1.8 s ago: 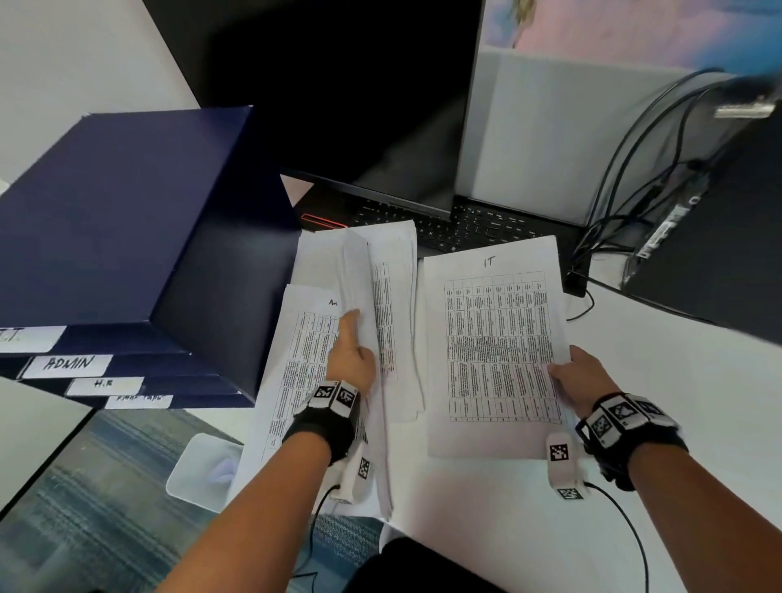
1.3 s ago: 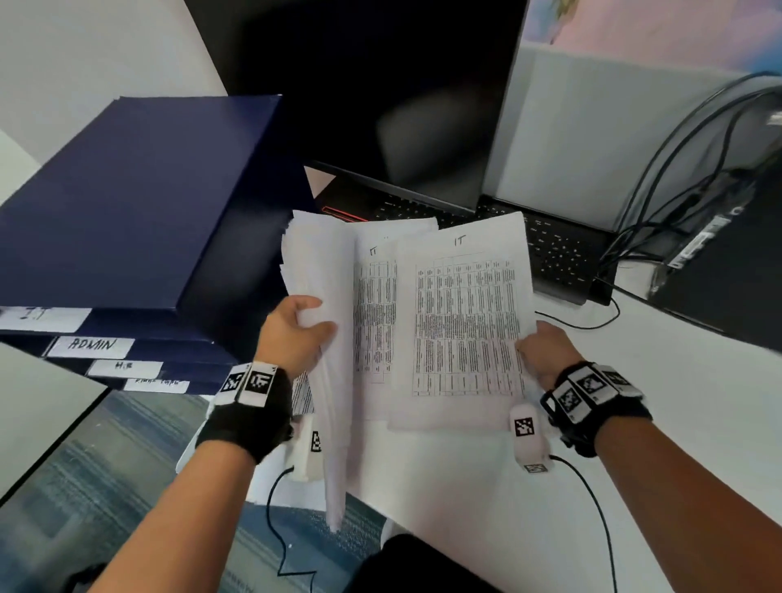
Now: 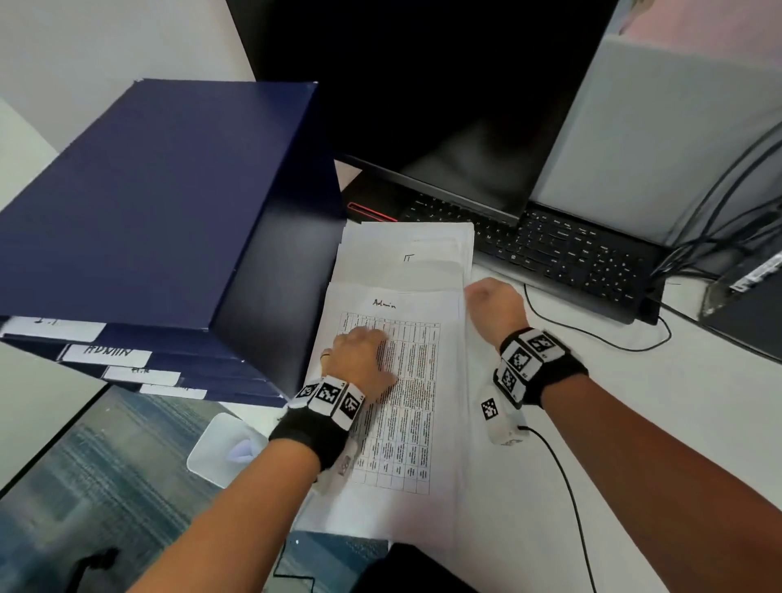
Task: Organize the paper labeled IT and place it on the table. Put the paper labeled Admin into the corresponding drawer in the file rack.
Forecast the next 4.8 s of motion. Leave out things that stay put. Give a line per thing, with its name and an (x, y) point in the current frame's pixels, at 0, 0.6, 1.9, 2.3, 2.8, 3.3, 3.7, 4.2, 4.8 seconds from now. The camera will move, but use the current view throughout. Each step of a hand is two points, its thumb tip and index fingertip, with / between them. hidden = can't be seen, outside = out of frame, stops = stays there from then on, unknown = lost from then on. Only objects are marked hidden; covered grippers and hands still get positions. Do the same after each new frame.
paper stack labeled Admin: (391, 410) (391, 408) (669, 353) (675, 355) (574, 374) (355, 495) (261, 535) (191, 491) (162, 438)
left hand: (394, 372)/(385, 331) (388, 392)/(379, 338) (601, 344)/(570, 312) (620, 353)/(594, 322) (516, 358)/(495, 327) (283, 483)/(280, 473) (189, 523)/(181, 503) (115, 485)/(107, 466) (78, 410)/(78, 400)
right hand: (480, 291)/(467, 293) (434, 305)/(441, 298) (772, 382)/outside (768, 395)/outside (682, 382)/(670, 366) (412, 457)/(416, 415) (317, 496)/(312, 465) (251, 479)/(244, 454) (232, 381)/(229, 379)

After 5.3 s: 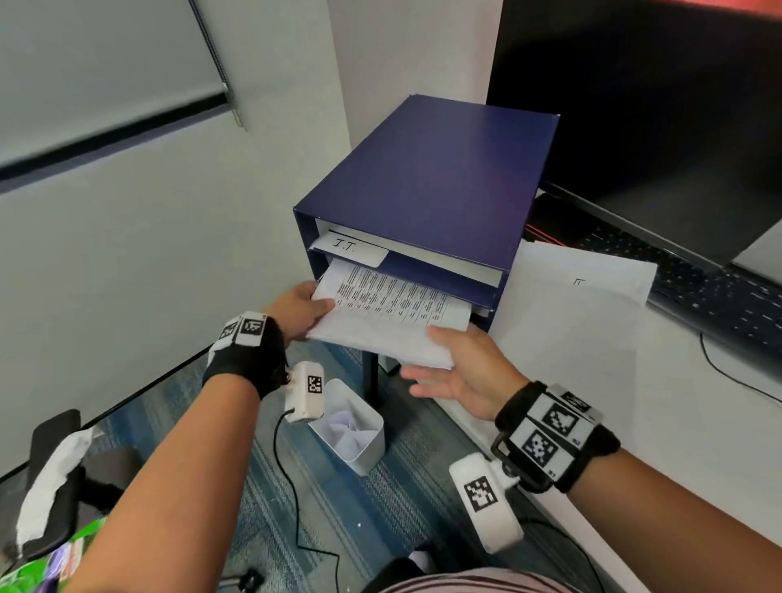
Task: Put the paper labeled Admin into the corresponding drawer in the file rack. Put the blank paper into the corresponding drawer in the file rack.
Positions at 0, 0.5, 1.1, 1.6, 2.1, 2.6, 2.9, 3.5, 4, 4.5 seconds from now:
paper stack labeled Admin: (391, 312) (396, 285) (432, 295) stops
blank paper stack: (568, 355) (568, 355) (568, 355) (574, 380) (603, 385) (598, 385) (623, 354) (652, 361) (689, 385) (666, 377)
left hand: (332, 301)/(335, 301) (352, 271)/(337, 266) (408, 352)/(410, 352) (490, 414)/(478, 413) (502, 426)/(545, 384) (521, 381)/(531, 349) (527, 382)/(544, 362) (556, 383)/(540, 348) (589, 366)/(581, 338) (597, 378)/(588, 363)
right hand: (428, 328)/(420, 322) (441, 314)/(438, 319) (501, 359)/(491, 355) (615, 462)/(603, 428) (622, 465)/(606, 427) (627, 459)/(611, 427) (681, 389)/(682, 384) (720, 401)/(744, 387) (767, 401)/(774, 377) (719, 405)/(726, 390)

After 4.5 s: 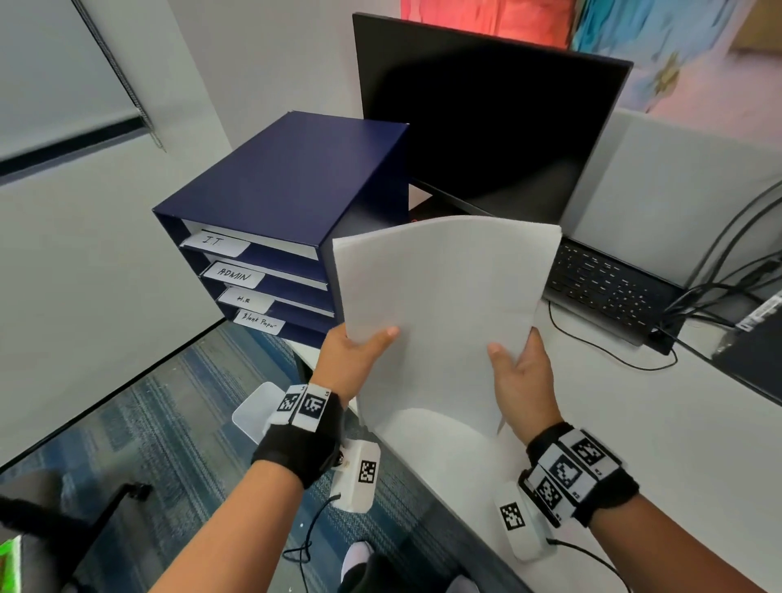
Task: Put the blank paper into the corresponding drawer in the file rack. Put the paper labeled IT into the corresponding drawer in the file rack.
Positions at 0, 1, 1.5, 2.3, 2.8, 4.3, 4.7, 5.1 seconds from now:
blank paper stack: (442, 320) (245, 389) (249, 375) (266, 412) (267, 357) hidden hidden hidden
paper stack labeled IT: (434, 317) (434, 317) (434, 317) (434, 317) (434, 317) (432, 314) (459, 315) (438, 320)
left hand: (394, 327)/(390, 317) (192, 364)/(192, 362) (193, 383)/(199, 375) (212, 428)/(203, 433) (212, 369)/(216, 366) (379, 359)/(369, 365) (424, 407)/(433, 349) (424, 303)/(392, 300)
right hand: (493, 341)/(496, 328) (309, 366)/(301, 373) (309, 360)/(294, 362) (327, 411)/(316, 410) (314, 360)/(312, 362) (427, 384)/(435, 378) (438, 388)/(428, 366) (451, 399)/(436, 372)

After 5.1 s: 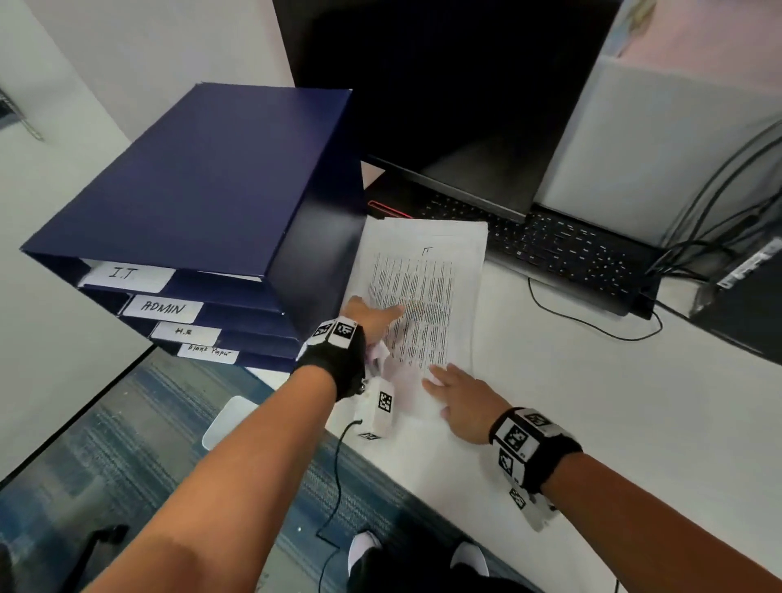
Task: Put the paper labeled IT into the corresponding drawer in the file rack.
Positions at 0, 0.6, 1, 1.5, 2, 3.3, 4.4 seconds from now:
paper stack labeled IT: (415, 315) (422, 299) (406, 274) (423, 328) (417, 340) (271, 414) (212, 349)
left hand: (401, 307)/(363, 304) (361, 342)/(367, 320) (337, 304)/(332, 283) (362, 292)/(305, 258) (326, 301)/(295, 275) (176, 421)/(161, 406) (99, 376)/(111, 365)
right hand: (444, 407)/(423, 378) (485, 321)/(501, 304) (483, 314)/(481, 291) (507, 292)/(541, 247) (513, 301)/(529, 264) (331, 367)/(317, 352) (239, 338)/(237, 327)

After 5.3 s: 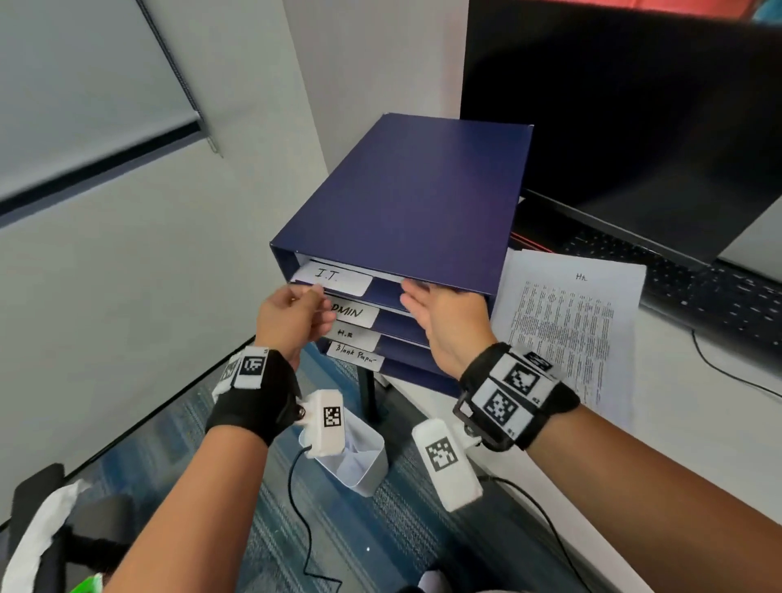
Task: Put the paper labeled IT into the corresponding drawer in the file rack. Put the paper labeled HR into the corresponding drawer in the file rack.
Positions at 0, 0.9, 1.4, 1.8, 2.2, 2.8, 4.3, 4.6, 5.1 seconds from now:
paper stack labeled IT: (379, 273) (404, 282) stops
paper stack labeled HR: (565, 336) (560, 335) (580, 343) (584, 389) (581, 393) (589, 402) (619, 308) (638, 323) (628, 322)
left hand: (317, 286)/(317, 295) (508, 387)/(493, 388) (534, 382)/(518, 380) (565, 430)/(541, 431) (533, 369)/(509, 349) (549, 383)/(557, 362) (615, 300)/(572, 270) (636, 288)/(624, 264) (621, 296)/(608, 278)
right hand: (423, 296)/(418, 288) (622, 437)/(608, 419) (643, 411)/(639, 425) (674, 433)/(668, 423) (684, 440)/(673, 421) (663, 432)/(673, 423) (762, 320)/outside (778, 325)/outside (742, 342)/(756, 317)

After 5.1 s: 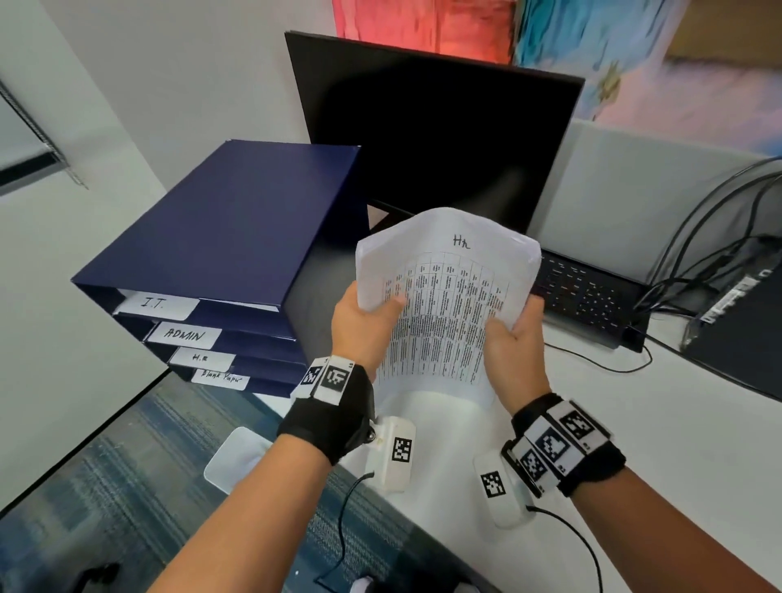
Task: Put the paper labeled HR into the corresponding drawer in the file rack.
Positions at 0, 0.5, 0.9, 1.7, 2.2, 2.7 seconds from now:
paper stack labeled HR: (442, 312) (366, 370) (275, 471) (235, 448) (234, 395) (231, 359)
left hand: (401, 292)/(392, 278) (317, 371)/(307, 355) (224, 459)/(211, 468) (182, 522)/(190, 510) (177, 403)/(181, 398) (164, 384)/(164, 378)
right hand: (496, 318)/(501, 296) (416, 348)/(417, 336) (326, 418)/(316, 407) (291, 405)/(282, 401) (270, 413)/(270, 412) unknown

